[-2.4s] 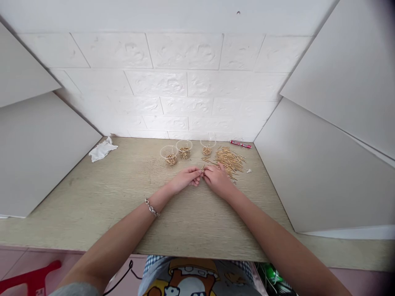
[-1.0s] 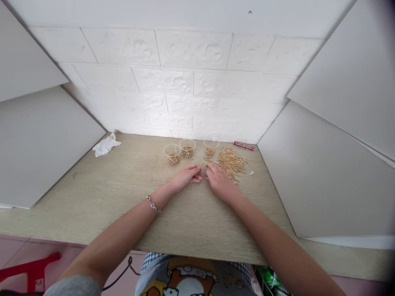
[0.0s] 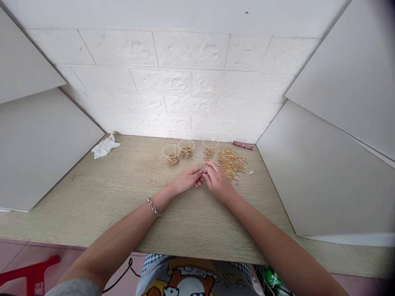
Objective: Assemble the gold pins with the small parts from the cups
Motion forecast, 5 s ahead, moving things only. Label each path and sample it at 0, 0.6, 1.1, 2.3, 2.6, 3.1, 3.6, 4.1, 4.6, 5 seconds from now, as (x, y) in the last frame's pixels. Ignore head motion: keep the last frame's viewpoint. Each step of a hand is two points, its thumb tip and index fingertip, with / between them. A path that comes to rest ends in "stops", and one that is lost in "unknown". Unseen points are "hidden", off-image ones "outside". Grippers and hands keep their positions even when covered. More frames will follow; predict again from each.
left hand: (207, 171)/(203, 179) (205, 169)/(202, 177) (206, 172)/(205, 177) (207, 177)/(207, 182) (206, 173)/(205, 178) (206, 176)/(206, 180) (203, 178)/(206, 180) (207, 176)/(205, 181) (206, 174)/(204, 181) (206, 173)/(205, 180)
right hand: (205, 174)/(202, 175) (204, 173)/(202, 174) (205, 174)/(202, 171) (204, 175)/(202, 176) (205, 174)/(203, 174) (204, 175)/(201, 175) (202, 176)/(196, 176) (204, 174)/(200, 177) (206, 173)/(208, 181) (206, 172)/(206, 178)

